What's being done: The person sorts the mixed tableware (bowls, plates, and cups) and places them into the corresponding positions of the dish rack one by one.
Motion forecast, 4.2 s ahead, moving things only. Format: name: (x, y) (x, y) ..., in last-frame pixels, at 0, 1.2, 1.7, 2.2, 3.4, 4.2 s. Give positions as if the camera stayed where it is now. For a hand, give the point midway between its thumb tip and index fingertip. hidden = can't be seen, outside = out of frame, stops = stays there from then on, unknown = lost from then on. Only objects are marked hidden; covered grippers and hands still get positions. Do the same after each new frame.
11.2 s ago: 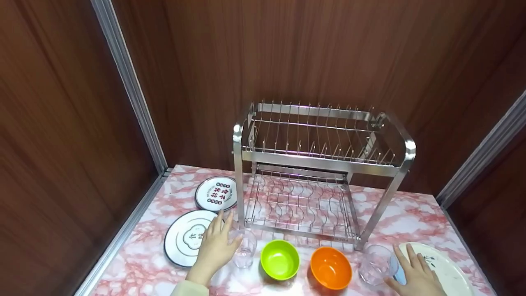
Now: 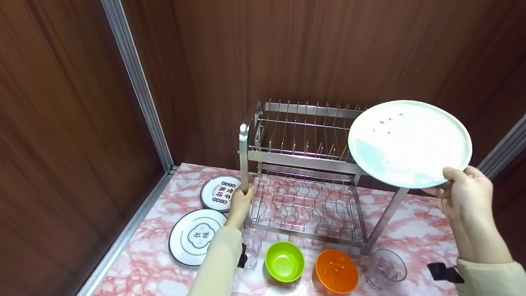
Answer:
cream and blue plate with leaf sprig: (409, 144) (411, 115) (415, 111) (419, 108) (400, 112) (394, 117)
right hand: (446, 161) (444, 134) (449, 129) (453, 125) (431, 117) (423, 119)

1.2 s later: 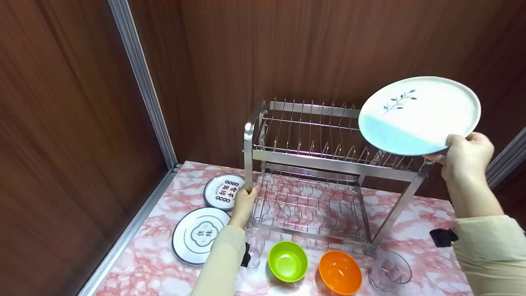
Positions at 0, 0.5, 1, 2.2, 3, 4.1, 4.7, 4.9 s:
cream and blue plate with leaf sprig: (419, 116) (424, 112) (429, 108) (409, 112) (402, 118) stops
right hand: (453, 135) (459, 130) (463, 126) (440, 118) (431, 120) (428, 127) stops

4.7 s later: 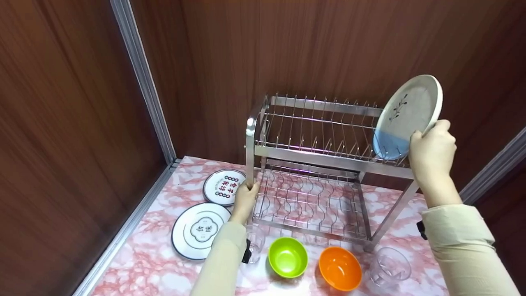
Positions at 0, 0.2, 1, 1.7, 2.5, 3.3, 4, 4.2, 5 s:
left hand: (260, 183) (261, 183) (261, 183) (261, 182) (261, 183) (261, 183) (261, 184) (253, 187) (182, 229)
right hand: (432, 128) (430, 128) (420, 141) (424, 156) (425, 177) (402, 187) (398, 195) stops

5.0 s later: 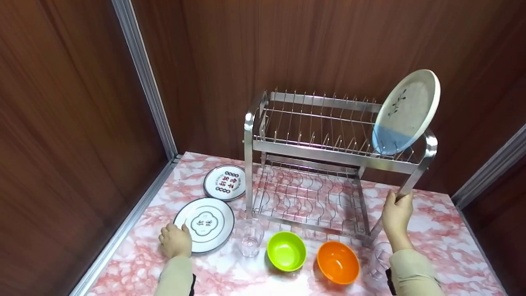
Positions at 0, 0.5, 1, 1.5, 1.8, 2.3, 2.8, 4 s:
large white plate with dark rim and flower emblem: (204, 224) (203, 225) (201, 225) (193, 230) (196, 228) (215, 221) (239, 220) (294, 223)
left hand: (183, 223) (180, 237) (177, 235) (168, 240) (171, 239) (190, 228) (211, 224) (266, 220)
right hand: (397, 188) (398, 189) (399, 189) (398, 189) (398, 189) (396, 190) (396, 191) (393, 212)

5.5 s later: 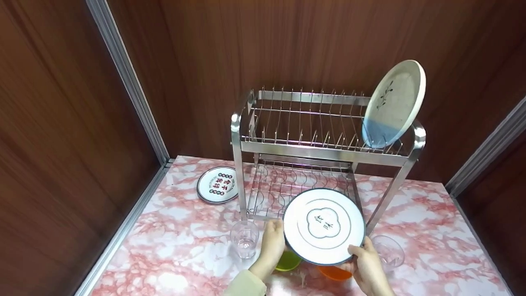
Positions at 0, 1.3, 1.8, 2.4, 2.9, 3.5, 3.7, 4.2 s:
large white plate with dark rim and flower emblem: (324, 224) (349, 207) (357, 190) (372, 149) (376, 123) (384, 102) (386, 98) (394, 88)
left hand: (284, 216) (248, 183) (248, 183) (250, 182) stops
right hand: (355, 236) (385, 220) (393, 206) (410, 167) (413, 139) (423, 117) (424, 112) (430, 102)

